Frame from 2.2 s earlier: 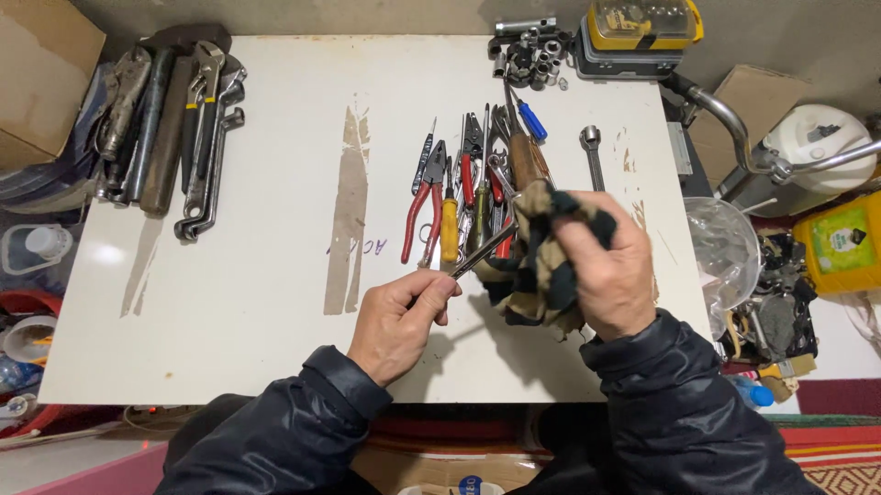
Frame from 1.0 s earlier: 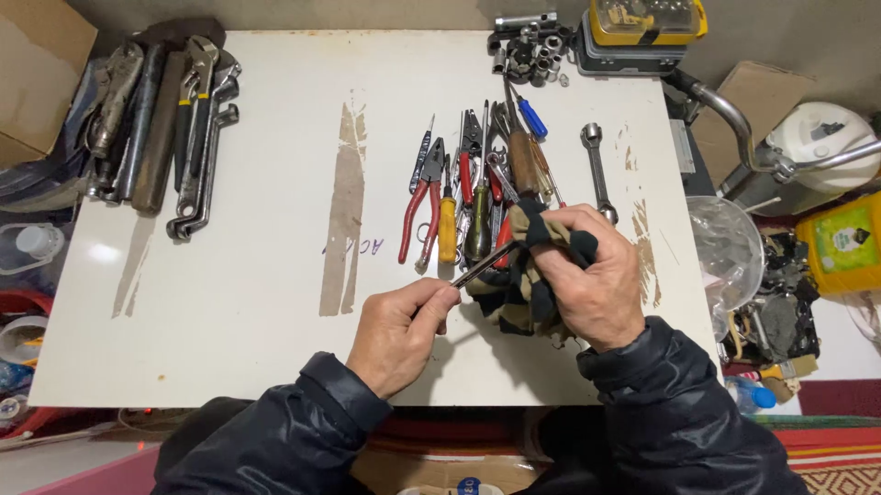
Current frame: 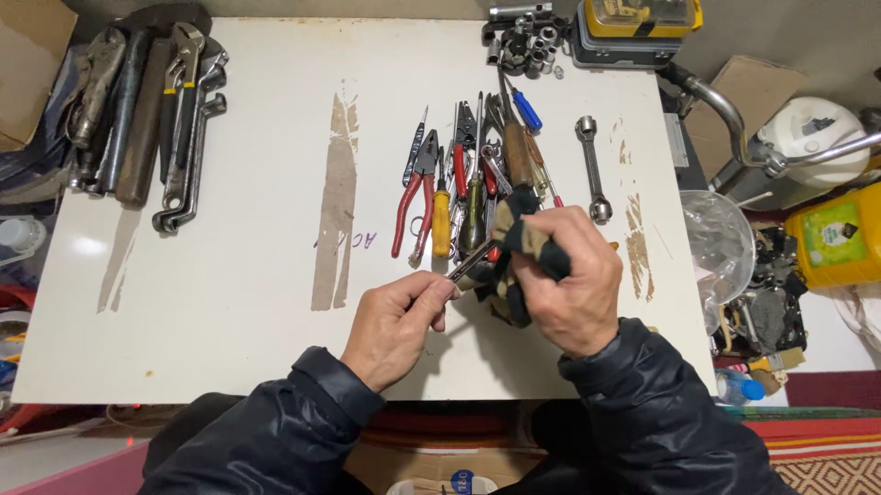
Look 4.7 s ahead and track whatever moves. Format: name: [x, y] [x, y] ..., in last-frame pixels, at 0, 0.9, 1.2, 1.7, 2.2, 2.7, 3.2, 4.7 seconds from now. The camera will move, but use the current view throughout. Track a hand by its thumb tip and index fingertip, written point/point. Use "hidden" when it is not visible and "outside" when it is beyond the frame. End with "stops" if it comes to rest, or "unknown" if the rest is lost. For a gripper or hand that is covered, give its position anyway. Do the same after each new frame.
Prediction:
left hand: [445, 280]/[459, 300] [445, 265]/[461, 298] [443, 265]/[455, 292] [456, 283]/[454, 287] [457, 286]/[452, 287] [460, 274]/[471, 293] [456, 280]/[463, 296] [463, 275]/[472, 299]
right hand: [517, 248]/[520, 229] [526, 236]/[520, 207] [493, 282]/[474, 251] [521, 206]/[511, 210] [513, 229]/[516, 238] [584, 174]/[548, 180] [534, 226]/[536, 192] [547, 219]/[555, 176]

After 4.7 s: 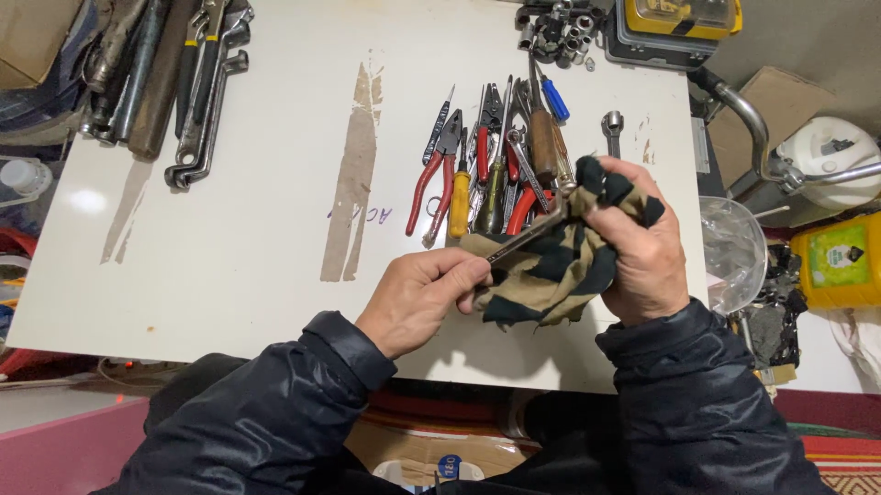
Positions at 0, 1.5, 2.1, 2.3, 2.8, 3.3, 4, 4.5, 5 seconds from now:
left hand: [485, 258]/[492, 283] [477, 261]/[492, 279] [466, 249]/[459, 193] [462, 256]/[459, 237] [401, 238]/[394, 227] [409, 284]/[414, 280] [440, 308]/[448, 310] [391, 281]/[403, 297] [270, 204]/[274, 217]
right hand: [580, 208]/[592, 165] [492, 260]/[493, 221] [503, 307]/[473, 297] [493, 309]/[454, 308] [510, 288]/[481, 283] [516, 267]/[500, 273] [551, 240]/[575, 189] [534, 250]/[533, 215] [558, 262]/[547, 221]

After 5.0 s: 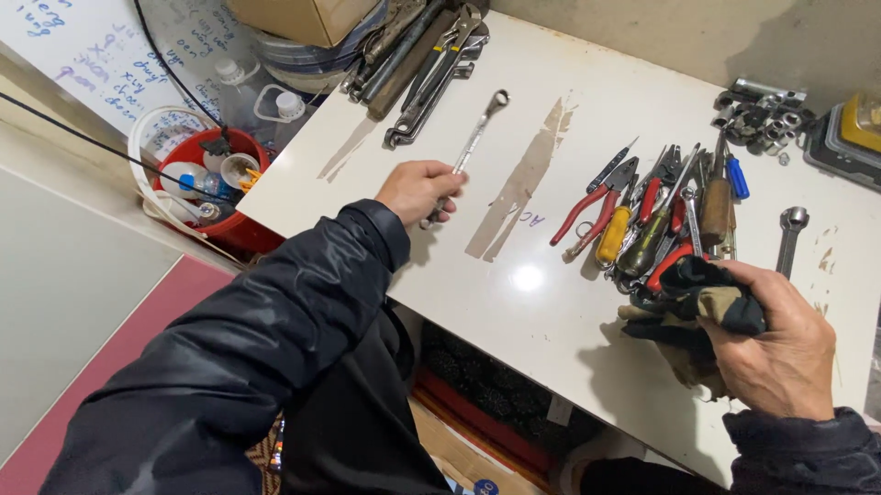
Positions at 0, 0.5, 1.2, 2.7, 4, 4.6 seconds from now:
left hand: [467, 176]/[463, 188] [416, 143]/[411, 153] [413, 134]/[412, 136] [423, 118]/[418, 116] [426, 120]/[428, 100] [591, 210]/[591, 232]
right hand: [712, 309]/[714, 268] [689, 293]/[697, 261] [682, 288]/[681, 265] [672, 292]/[663, 267] [614, 327]/[635, 271] [745, 282]/[751, 280]

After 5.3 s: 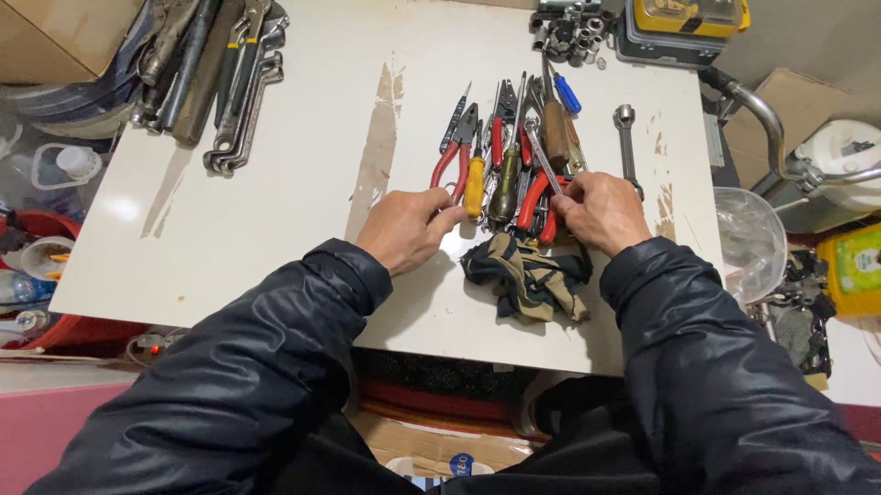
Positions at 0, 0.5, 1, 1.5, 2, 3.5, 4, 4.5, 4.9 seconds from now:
left hand: [461, 211]/[450, 219] [465, 207]/[461, 219] [472, 207]/[469, 219] [479, 179]/[484, 175] [457, 151]/[472, 168] [464, 177]/[478, 173] [474, 189]/[486, 199] [485, 202]/[492, 216] [477, 197]/[490, 194]
right hand: [554, 200]/[567, 200] [555, 199]/[565, 200] [551, 188]/[562, 195] [496, 197]/[498, 205] [477, 200]/[492, 217] [569, 151]/[571, 126] [504, 171]/[505, 145] [496, 193]/[492, 163] [559, 128]/[565, 127]

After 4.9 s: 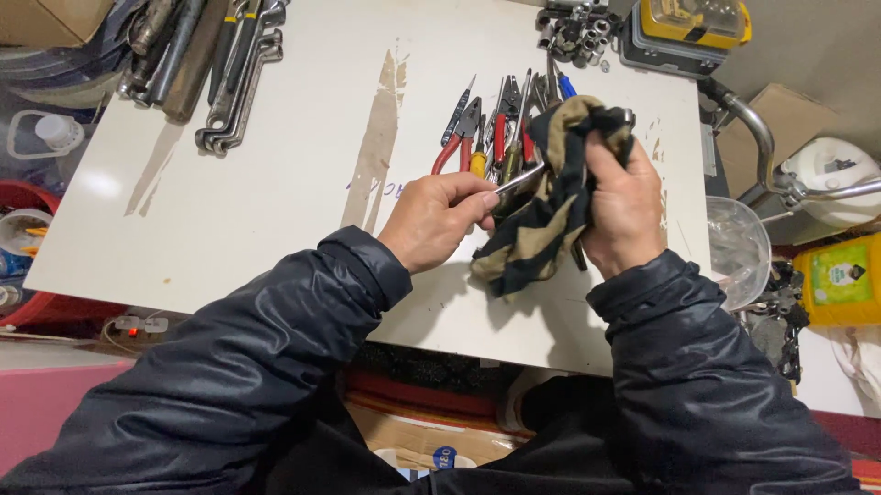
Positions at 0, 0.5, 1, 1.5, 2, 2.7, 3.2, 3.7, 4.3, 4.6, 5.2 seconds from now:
left hand: [490, 196]/[502, 194] [499, 211]/[507, 204] [500, 211]/[510, 208] [496, 208]/[507, 204] [504, 214]/[515, 212] [506, 219]/[514, 215] [506, 216]/[511, 210] [507, 220]/[518, 212] [512, 215]/[524, 208] [503, 224]/[514, 215] [499, 197]/[512, 205]
right hand: [579, 132]/[585, 131] [524, 160]/[523, 146] [526, 176]/[528, 146] [598, 134]/[582, 137] [571, 146]/[561, 145] [547, 154]/[548, 145] [531, 169]/[550, 152] [563, 147]/[553, 155] [584, 144]/[575, 139] [534, 182]/[536, 172] [596, 134]/[577, 143]

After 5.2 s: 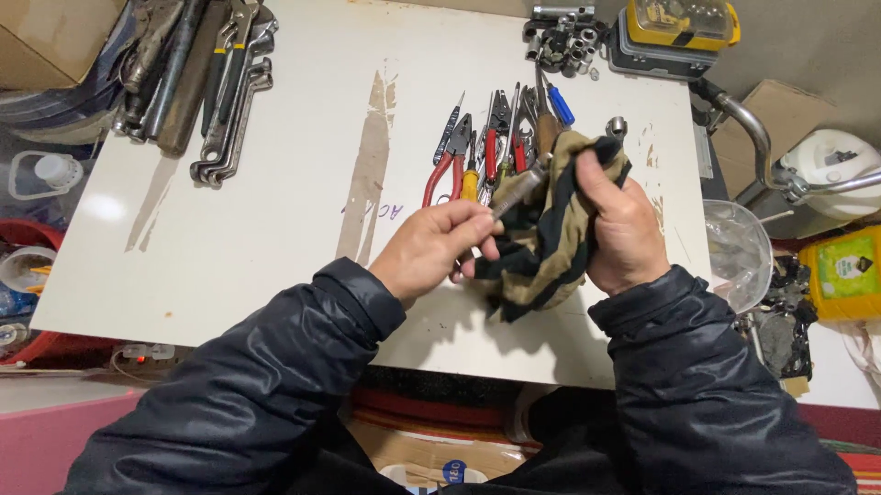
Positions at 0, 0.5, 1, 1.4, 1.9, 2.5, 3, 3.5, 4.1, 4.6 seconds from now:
left hand: [487, 218]/[501, 225] [487, 225]/[505, 239] [490, 244]/[507, 253] [492, 241]/[509, 252] [491, 231]/[503, 249] [489, 235]/[499, 256] [486, 231]/[500, 253] [480, 218]/[494, 239] [483, 225]/[500, 242] [485, 227]/[507, 240]
right hand: [579, 153]/[561, 162] [526, 189]/[527, 164] [548, 182]/[554, 172] [561, 173]/[568, 169] [540, 168]/[538, 147] [524, 180]/[542, 172] [534, 193]/[548, 180] [561, 158]/[552, 149] [601, 138]/[588, 149] [534, 172]/[527, 147]

